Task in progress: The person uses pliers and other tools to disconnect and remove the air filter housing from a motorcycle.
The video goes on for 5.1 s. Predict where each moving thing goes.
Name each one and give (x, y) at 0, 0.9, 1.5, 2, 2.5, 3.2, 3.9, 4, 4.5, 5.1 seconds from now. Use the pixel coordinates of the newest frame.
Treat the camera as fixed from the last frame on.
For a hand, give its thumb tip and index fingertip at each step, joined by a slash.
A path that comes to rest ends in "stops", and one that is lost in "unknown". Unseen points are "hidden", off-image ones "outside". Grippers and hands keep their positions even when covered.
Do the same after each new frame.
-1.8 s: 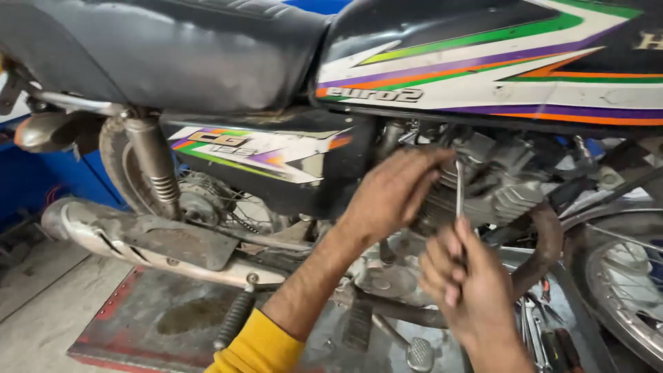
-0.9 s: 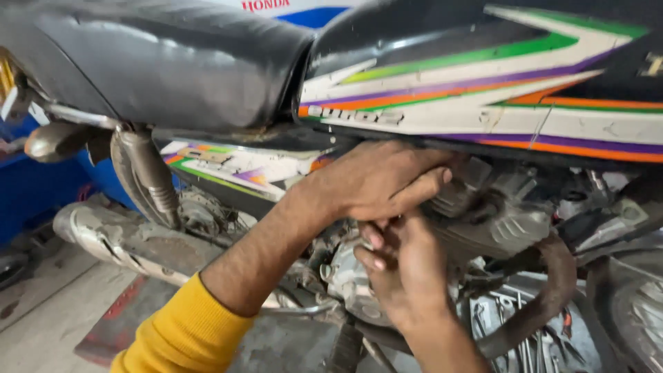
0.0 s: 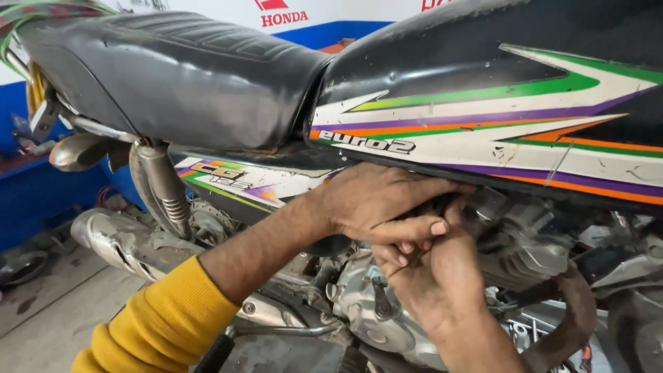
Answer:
silver wrench: hidden hidden hidden (476, 225) (477, 225) (479, 226) hidden hidden hidden (501, 234)
left hand: (440, 227)/(470, 188) (439, 222)/(472, 188) (432, 221)/(466, 187) (444, 233)/(472, 197) (453, 221)/(478, 188) (435, 227)/(469, 181) (439, 227)/(470, 188) (438, 225)/(467, 189) (440, 227)/(471, 191) (453, 220)/(463, 196)
right hand: (458, 188)/(438, 231) (457, 193)/(438, 228) (458, 195)/(443, 228) (483, 217)/(501, 259) (429, 209)/(408, 211) (488, 240)/(468, 245) (446, 229)/(437, 236) (434, 224)/(421, 239) (442, 236)/(445, 257) (517, 230)/(512, 257)

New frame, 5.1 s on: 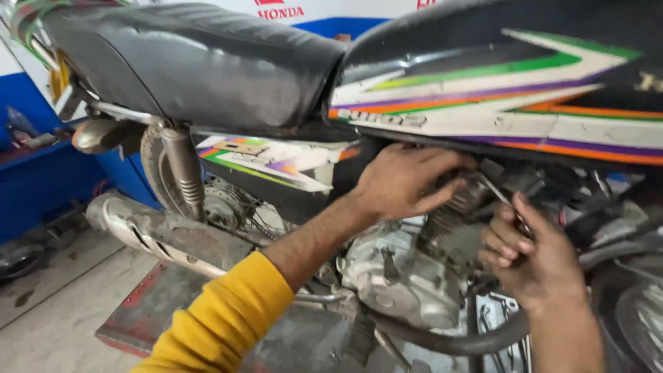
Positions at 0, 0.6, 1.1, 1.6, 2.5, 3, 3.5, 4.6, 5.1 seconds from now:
silver wrench: (501, 199) (515, 240) (509, 272) (509, 267) (529, 191) (527, 193) (524, 194) stops
left hand: (462, 184)/(470, 164) (474, 168)/(465, 168) (474, 168)/(461, 161) (476, 169)/(461, 158) (472, 163)/(460, 166) (469, 166)/(460, 159) (471, 163)/(459, 157) (472, 170)/(459, 167) (463, 165)/(458, 165)
right hand: (515, 196)/(511, 218) (521, 264)/(494, 259) (517, 299)/(494, 301) (515, 292)/(492, 295) (534, 207)/(528, 195) (532, 208)/(527, 198) (532, 208)/(526, 197) (525, 207)/(515, 208) (527, 210)/(523, 199)

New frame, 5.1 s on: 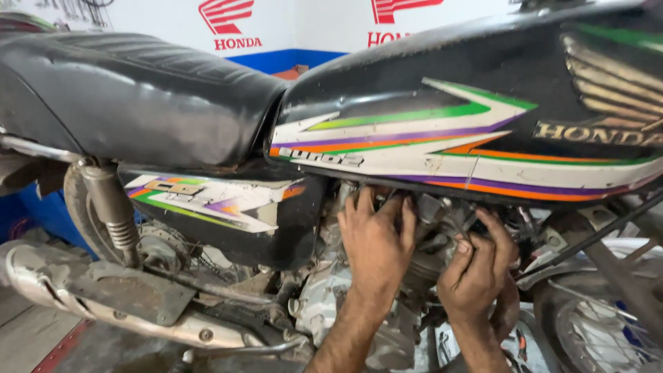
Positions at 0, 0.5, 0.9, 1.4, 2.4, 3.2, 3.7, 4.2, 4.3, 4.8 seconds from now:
right hand: (468, 245)/(465, 233) (465, 243)/(457, 239) stops

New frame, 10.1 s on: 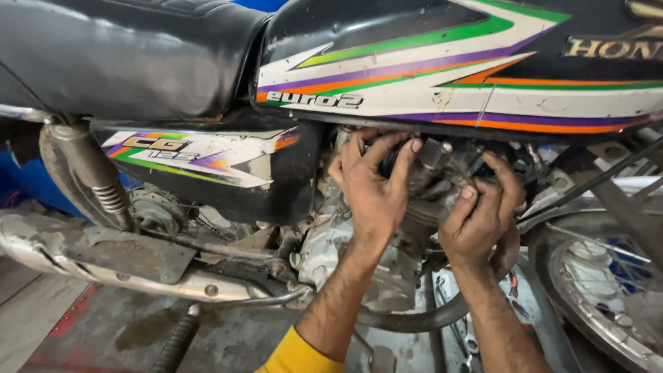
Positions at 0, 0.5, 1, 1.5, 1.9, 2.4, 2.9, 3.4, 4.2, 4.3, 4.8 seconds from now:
silver wrench: (465, 177) (456, 291) outside outside outside outside (515, 313) (519, 216) outside hidden hidden
small metal bolt: hidden (409, 281) outside (294, 357) (296, 354) hidden hidden hidden hidden hidden hidden
left hand: (417, 145)/(409, 137) (409, 285)/(410, 271) outside (294, 362)/(295, 360) outside outside (493, 303)/(482, 311) (455, 205)/(452, 194) outside outside outside
right hand: (469, 187)/(461, 186) (466, 301)/(457, 286) outside outside outside outside (515, 323)/(509, 317) (535, 216)/(536, 211) (533, 371)/outside outside (503, 372)/outside

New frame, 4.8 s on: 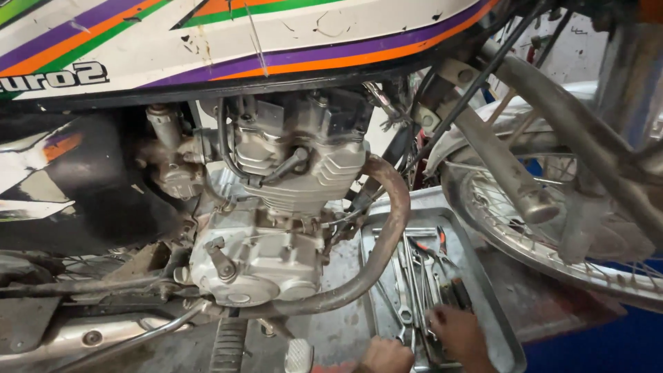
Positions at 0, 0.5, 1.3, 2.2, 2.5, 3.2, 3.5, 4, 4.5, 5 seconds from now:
orange and black pliers: (437, 254) (439, 255) (437, 256) (411, 191) (397, 194) (395, 178) (396, 168) (369, 183) (419, 158) (420, 141)
left hand: (407, 361)/(402, 366) (428, 312)/(422, 295) (467, 273)/(442, 260) (407, 122)/(399, 99) (402, 119)/(394, 111) (360, 122)/(398, 96) (352, 118)/(397, 88) (394, 113)/(401, 95) (391, 131)/(395, 95) (395, 119)/(392, 91)
right hand: (428, 314)/(432, 320) (441, 262)/(449, 254) (445, 288)/(444, 244) (409, 205)/(392, 202) (399, 198)/(379, 210) (401, 178)/(376, 199) (407, 167)/(404, 198) (357, 195)/(350, 194) (427, 172)/(410, 183) (433, 153)/(404, 139)

